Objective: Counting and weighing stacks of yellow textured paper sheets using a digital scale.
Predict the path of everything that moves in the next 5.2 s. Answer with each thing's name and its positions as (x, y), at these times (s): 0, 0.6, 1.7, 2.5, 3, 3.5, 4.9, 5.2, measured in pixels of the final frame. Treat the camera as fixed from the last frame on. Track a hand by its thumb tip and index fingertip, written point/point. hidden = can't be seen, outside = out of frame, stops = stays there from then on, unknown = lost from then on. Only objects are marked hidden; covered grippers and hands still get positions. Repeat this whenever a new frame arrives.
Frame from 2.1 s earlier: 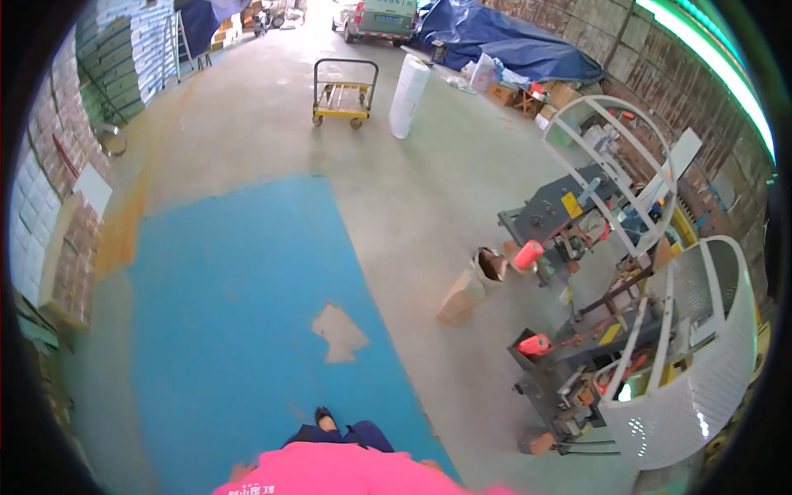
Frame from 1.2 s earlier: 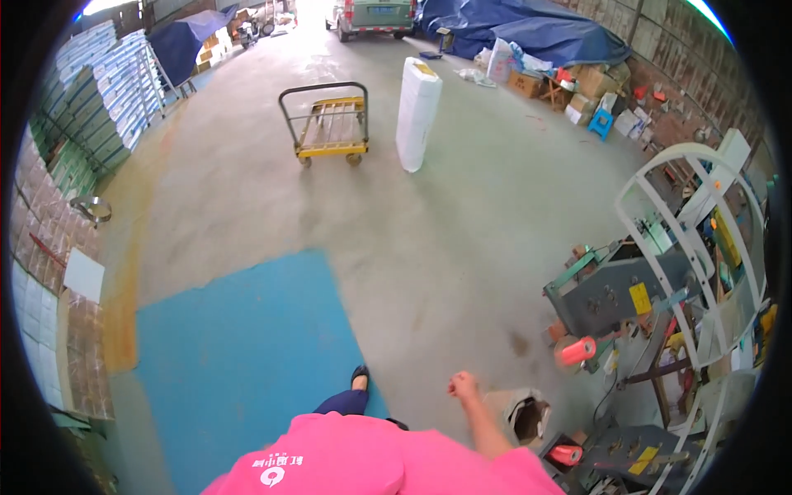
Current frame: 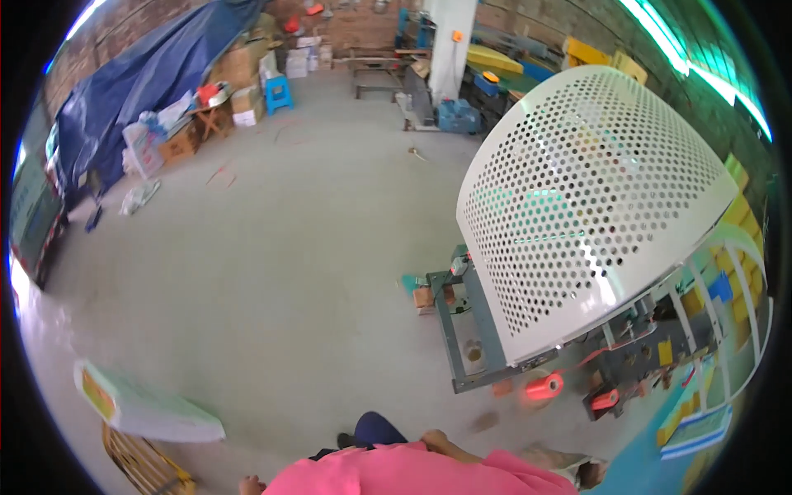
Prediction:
left hand: (254, 462)/(259, 468) (278, 313)/(277, 317) (409, 134)/(409, 140) (491, 80)/(491, 78) stops
right hand: (423, 448)/(425, 448) (389, 280)/(387, 285) (458, 139)/(456, 142) (495, 92)/(496, 89) stops

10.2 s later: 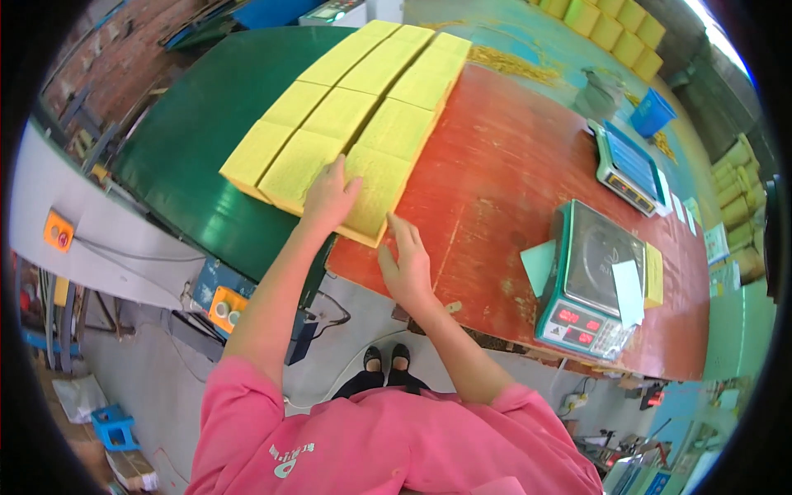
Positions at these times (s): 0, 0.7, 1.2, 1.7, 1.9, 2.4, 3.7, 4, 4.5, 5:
thick stack of yellow paper: (370, 196) (448, 262) stops
white paper sheet: (629, 293) (629, 293) (631, 292) (614, 356) (624, 376) (637, 390) hidden hidden hidden hidden
pale blue-green paper sheet: (538, 266) (538, 266) (538, 266) (538, 266) (538, 266) (538, 266) (538, 266) (538, 268) (518, 295) (478, 355)
left hand: (356, 181)/(341, 155) (433, 252)/(423, 216) (531, 291)/(542, 271) (598, 351)/(596, 346) (608, 373)/(606, 367) (625, 367)/(626, 362) (549, 322)/(546, 317) (522, 283)/(520, 263) (498, 336)/(499, 307) (449, 364)/(443, 354)
right hand: (381, 250)/(387, 220) (456, 304)/(468, 286) (621, 316)/(612, 316) (590, 382)/(583, 379) (600, 399)/(596, 393) (619, 398)/(618, 398) (565, 375)/(558, 370) (533, 350)/(524, 341) (508, 363)/(500, 358) (480, 370)/(482, 362)

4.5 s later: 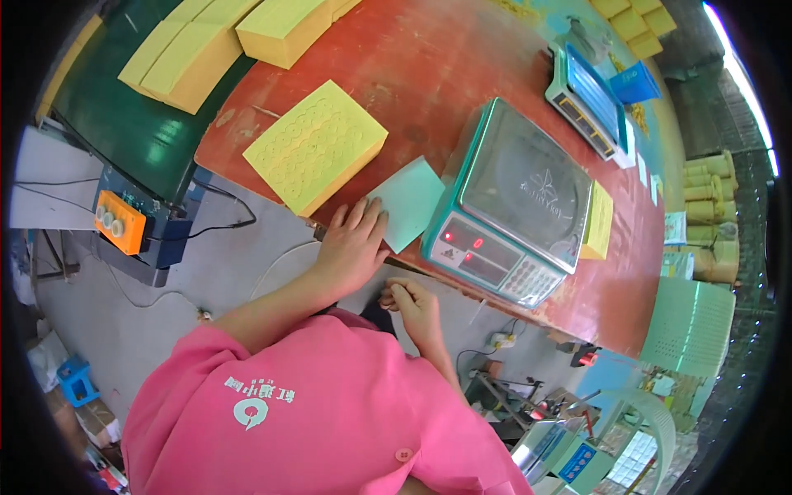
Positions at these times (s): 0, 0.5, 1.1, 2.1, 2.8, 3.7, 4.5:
thick stack of yellow paper: (316, 148) (316, 148) (316, 148) (316, 148) (316, 148) (322, 228) (573, 183)
pale blue-green paper sheet: (407, 202) (361, 271) (520, 365) hidden hidden hidden hidden
left hand: (383, 251)/(385, 214) (325, 278)/(320, 265) (506, 344)/(510, 337) (568, 340)/(583, 326) (552, 325)/(577, 310) (300, 195)/(294, 159) (522, 148)/(535, 167)
right hand: (395, 286)/(387, 279) (368, 290)/(371, 281) (496, 377)/(498, 371) (568, 322)/(573, 320) (452, 325)/(448, 319) (334, 266)/(321, 238) (591, 219)/(602, 196)

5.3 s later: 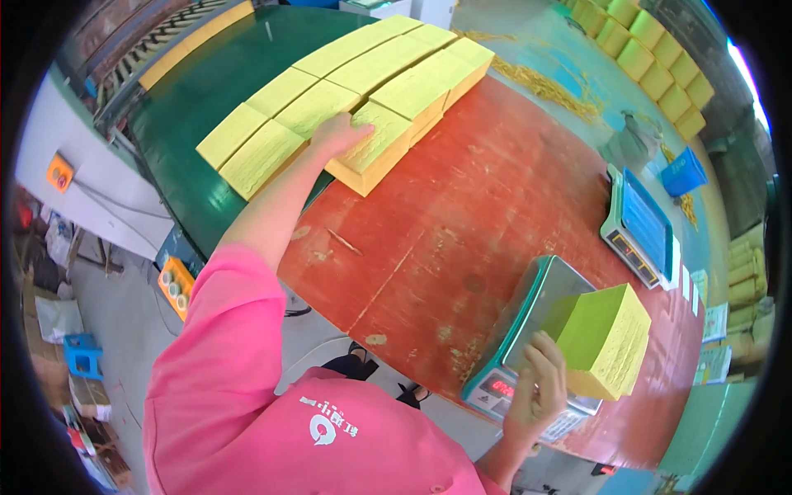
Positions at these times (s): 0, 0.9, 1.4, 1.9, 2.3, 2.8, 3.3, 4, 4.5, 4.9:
thick stack of yellow paper: (370, 147) (373, 333) (368, 364) (510, 371) (660, 339) (651, 338) (639, 324) (648, 322) stops
left hand: (370, 130)/(347, 120) (323, 326)/(346, 329) (330, 382)/(337, 346) (440, 372)/(464, 348) (674, 321)/(657, 308) (660, 323)/(641, 309) (625, 274)/(613, 267) (601, 312)/(594, 292) (475, 355)/(489, 327) (491, 348)/(504, 327)
right hand: (531, 372)/(535, 351) (400, 356)/(419, 341) (386, 380)/(402, 374) (547, 408)/(547, 377) (663, 355)/(654, 338) (650, 349)/(641, 336) (644, 348)/(637, 328) (643, 348)/(625, 322) (630, 416)/(622, 389) (619, 421)/(612, 395)

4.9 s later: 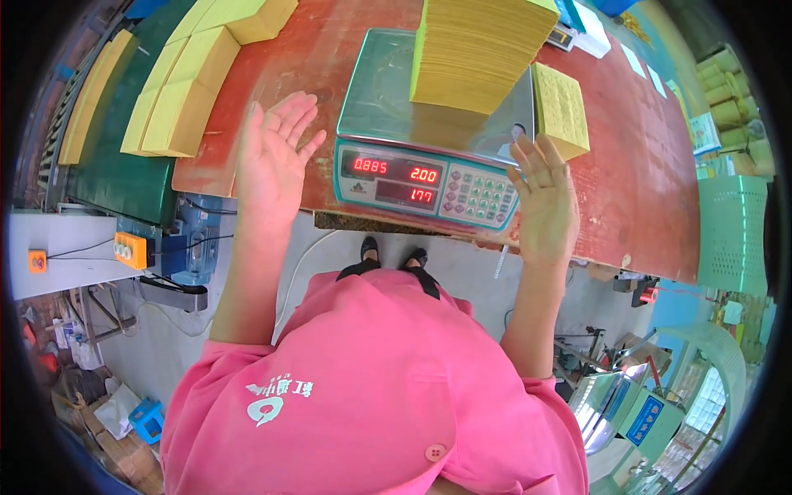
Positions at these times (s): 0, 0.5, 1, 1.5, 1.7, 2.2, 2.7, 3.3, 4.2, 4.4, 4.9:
thin bunch of yellow textured sheets: hidden hidden (578, 105) (570, 105) (566, 101) (581, 147) (552, 193) outside outside outside outside
left hand: (255, 105)/(301, 96) (360, 40)/(384, 32) (545, 150)/(549, 141) (540, 132)/(539, 123) (535, 121)/(534, 117) (561, 185)/(562, 169) (567, 128)/(555, 79) outside outside outside outside
right hand: (567, 165)/(539, 138) (548, 164)/(521, 142) (555, 205)/(533, 189) (581, 207)/(567, 197) (581, 203)/(567, 195) (584, 170)/(571, 157) (587, 216)/(578, 194) outside outside outside outside

